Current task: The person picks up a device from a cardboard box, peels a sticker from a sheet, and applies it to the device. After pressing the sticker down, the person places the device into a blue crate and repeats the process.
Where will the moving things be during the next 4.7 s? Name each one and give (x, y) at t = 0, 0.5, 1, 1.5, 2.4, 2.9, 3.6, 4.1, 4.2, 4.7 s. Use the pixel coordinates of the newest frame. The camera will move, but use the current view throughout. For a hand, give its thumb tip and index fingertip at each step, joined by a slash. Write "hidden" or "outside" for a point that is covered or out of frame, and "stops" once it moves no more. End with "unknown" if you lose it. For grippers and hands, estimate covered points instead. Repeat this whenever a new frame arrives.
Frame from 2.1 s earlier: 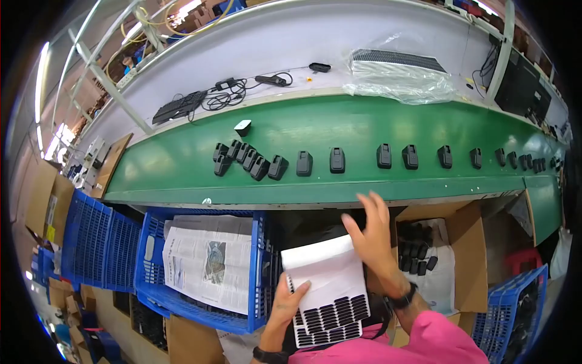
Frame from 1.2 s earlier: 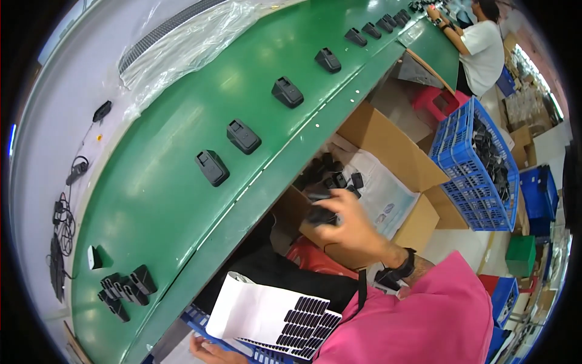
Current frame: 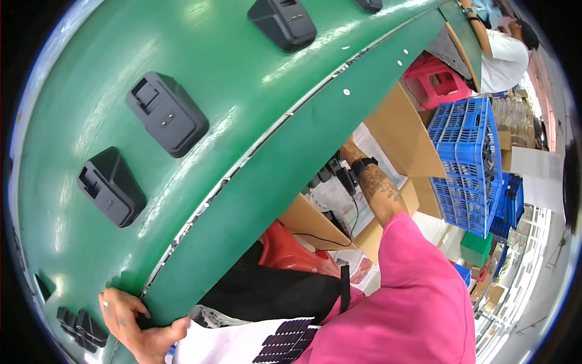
pair of black charging docks: (91, 329) (91, 329) (91, 329) (91, 329) (91, 329) (91, 329) (86, 295) (75, 274) (72, 262) (65, 267)
pair of black charging docks: (76, 325) (76, 325) (76, 325) (76, 325) (76, 325) (76, 325) (76, 325) (80, 321) (77, 314) (72, 311)
left hand: (180, 309)/(138, 313) (177, 305)/(135, 310) (187, 312)/(136, 318) (187, 311)/(129, 298) (189, 303)/(136, 311) (209, 291)/(156, 275) (90, 303)/(79, 310) (90, 318)/(84, 326) (87, 310)/(79, 322) (75, 306)/(59, 305)
right hand: (320, 131)/(329, 127) (345, 120)/(352, 113) (337, 103)/(342, 100) (342, 119)/(347, 114) (308, 127)/(311, 118) (340, 124)/(338, 112) (163, 328)/(132, 316) (92, 296)/(76, 277) (84, 290)/(74, 266) (91, 298)/(78, 272)

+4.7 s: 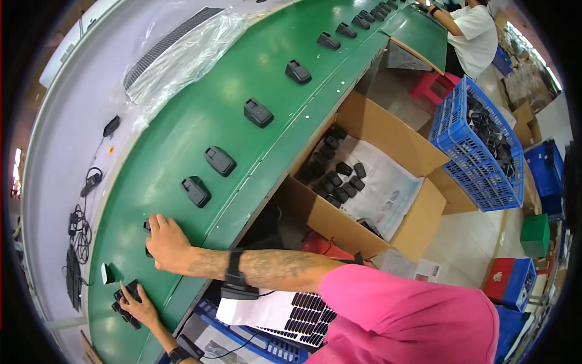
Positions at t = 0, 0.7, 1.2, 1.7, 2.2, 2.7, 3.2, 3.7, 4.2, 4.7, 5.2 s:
pair of black charging docks: (150, 237) (356, 156) (348, 160) hidden hidden hidden hidden hidden hidden hidden hidden
pair of black charging docks: (132, 292) (128, 301) (129, 295) (155, 245) (146, 241) (152, 239) (160, 260) (365, 166) hidden hidden hidden
pair of black charging docks: (125, 309) (125, 309) (125, 309) (125, 309) (119, 286) (137, 261) (135, 254) (139, 252) (139, 252) (129, 268) (130, 265)
black charging dock: (116, 319) (116, 319) (116, 319) (116, 319) (122, 295) (129, 271) (130, 268) (131, 264) (131, 264) (128, 277) (135, 267)
black charging dock with silver base: (108, 273) (108, 273) (108, 273) (108, 273) (108, 273) (108, 273) (108, 273) (108, 273) (108, 273) (108, 273) (107, 290)
left hand: (138, 288)/(121, 284) (135, 297)/(121, 293) (138, 290)/(123, 289) (144, 278)/(119, 285) (127, 292)/(117, 290) (155, 267)/(134, 265) (159, 266)/(128, 267) (182, 257)/(155, 243) (186, 258)/(158, 245) (147, 260)/(118, 268) (117, 280)/(100, 284)
right hand: (163, 259)/(161, 241) (353, 166)/(356, 155) (347, 163)/(346, 152) (208, 258)/(189, 240) (144, 263)/(146, 248) (156, 246)/(157, 233) (179, 285)/(171, 264) (361, 168)/(366, 161) (355, 150)/(357, 147) (300, 218)/(298, 214) (158, 273)/(140, 248)

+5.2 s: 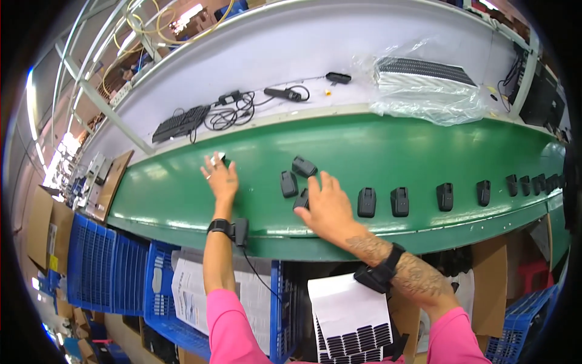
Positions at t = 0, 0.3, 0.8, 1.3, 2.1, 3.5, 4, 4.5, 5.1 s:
pair of black charging docks: (304, 183) (304, 173) (314, 160) (296, 156) (447, 291) hidden hidden hidden hidden
black charging dock: (288, 184) (288, 184) (288, 184) (288, 184) (287, 174) (328, 168) (316, 161) (318, 159) (426, 292)
black charging dock with silver base: (219, 160) (222, 161) (227, 162) (260, 189) (267, 177) (306, 180) (296, 171) (352, 233) (419, 311)
white sheets of black stickers: (351, 318) (351, 318) (351, 318) (351, 318) (351, 318) (351, 318) (351, 318) (351, 318) (335, 316)
left hand: (238, 165)/(221, 151) (229, 168)/(221, 157) (231, 160)/(228, 156) (259, 172)/(253, 176) (278, 180)/(260, 171) (320, 186)/(303, 157) (287, 252)/(280, 233) (230, 344)/(224, 334) (305, 317)/(298, 305)
right hand: (302, 208)/(312, 180) (298, 206)/(306, 190) (324, 163)/(319, 152) (295, 177)/(303, 164) (431, 303)/(436, 299) (451, 280)/(455, 273) (297, 179)/(307, 167) (297, 165)/(303, 160) (417, 324)/(419, 302)

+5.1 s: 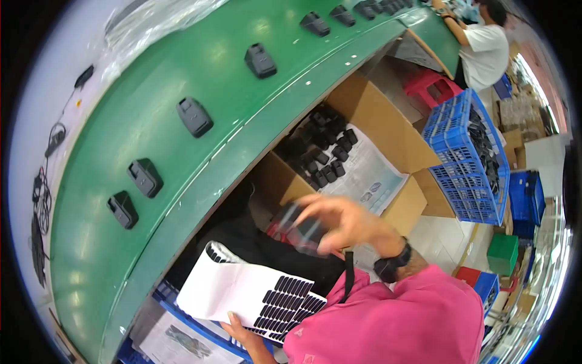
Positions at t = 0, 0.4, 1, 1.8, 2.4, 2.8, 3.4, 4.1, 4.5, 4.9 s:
black charging dock: (291, 218) (335, 190) (335, 188) hidden hidden hidden hidden hidden hidden hidden
black charging dock with silver base: (307, 237) (340, 193) hidden hidden hidden hidden hidden hidden hidden hidden
black charging dock with silver base: (123, 209) (123, 209) (123, 209) (256, 295) (260, 308) (269, 313) (270, 309) (263, 309) (262, 309) (237, 311)
white sheets of black stickers: (247, 293) (252, 282) stops
black oblong sticker: hidden hidden hidden hidden (275, 317) (254, 322) (253, 318) (249, 306) (246, 324) (251, 326)
left hand: (230, 314)/(220, 305) (237, 303)/(224, 295) (179, 307)/(162, 304) (252, 314)/(228, 282) (263, 316)/(243, 295) (265, 323)/(251, 299) (267, 318)/(253, 296) (261, 313)/(248, 293) (244, 327)/(222, 304) (241, 315)/(229, 293)
right hand: (320, 250)/(300, 225) (335, 197)/(337, 185) (341, 192)/(338, 177) (297, 279)/(292, 276) (281, 311)/(286, 304) (259, 316)/(264, 309) (257, 313)/(264, 307) (268, 281)/(272, 277) (270, 310)/(263, 298) (288, 304)/(272, 296)

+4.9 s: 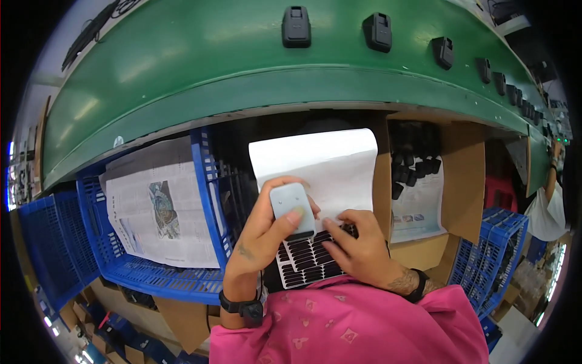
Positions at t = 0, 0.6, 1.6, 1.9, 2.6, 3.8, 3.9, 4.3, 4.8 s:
black charging dock with silver base: (292, 211) (300, 210) (330, 236) (329, 236) (323, 227) (206, 145) (207, 144) hidden hidden
black charging dock with silver base: (296, 26) (296, 26) (296, 26) (296, 26) (296, 26) (296, 26) (296, 26) (296, 26) (250, 14)
black oblong sticker: (299, 236) (313, 231) hidden hidden hidden hidden hidden hidden hidden
black oblong sticker: hidden hidden (333, 229) (333, 227) (326, 210) hidden hidden hidden hidden
left hand: (304, 216)/(306, 185) (312, 214)/(305, 185) (344, 241)/(333, 210) (343, 241)/(334, 211) (333, 225)/(330, 204) (209, 149)/(205, 145) (209, 149)/(205, 144) (163, 131)/(165, 137) (281, 21)/(257, 3)
right hand: (334, 242)/(332, 222) (352, 248)/(356, 244) (354, 230)/(357, 225) (352, 227)/(355, 223) (368, 198)/(374, 194) (342, 207)/(340, 203) (346, 207)/(343, 204) (385, 204)/(384, 204) (375, 235)/(380, 217)

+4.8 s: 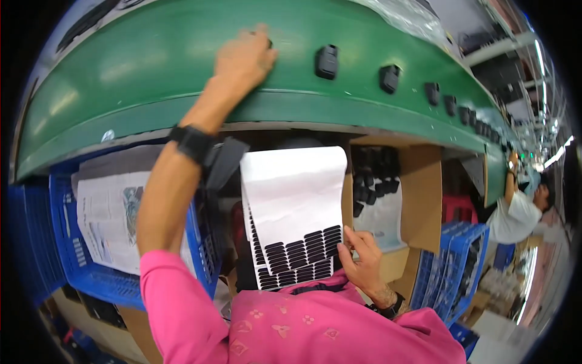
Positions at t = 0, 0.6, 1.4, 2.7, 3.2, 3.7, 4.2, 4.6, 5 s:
black charging dock with silver base: (260, 43) (312, 216) (321, 245) (316, 241) (302, 232) (275, 224) (262, 211) stops
black oblong sticker: hidden (331, 233) (329, 240) (322, 231) (298, 219) (296, 209) (263, 232) (268, 232) (271, 233)
left hand: (281, 53)/(263, 33) (318, 228)/(322, 194) (326, 254)/(326, 218) (327, 246)/(320, 216) (313, 231)/(302, 204) (280, 219)/(284, 193) (220, 205)/(258, 181) (261, 207)/(264, 186) (265, 206)/(265, 186)
right hand: (344, 244)/(349, 227) (335, 240)/(340, 233) (347, 238)/(351, 234) (339, 228)/(341, 225) (329, 230)/(330, 229) (317, 225)/(312, 208) (290, 260)/(286, 250) (292, 259)/(294, 250) (287, 263)/(288, 255)

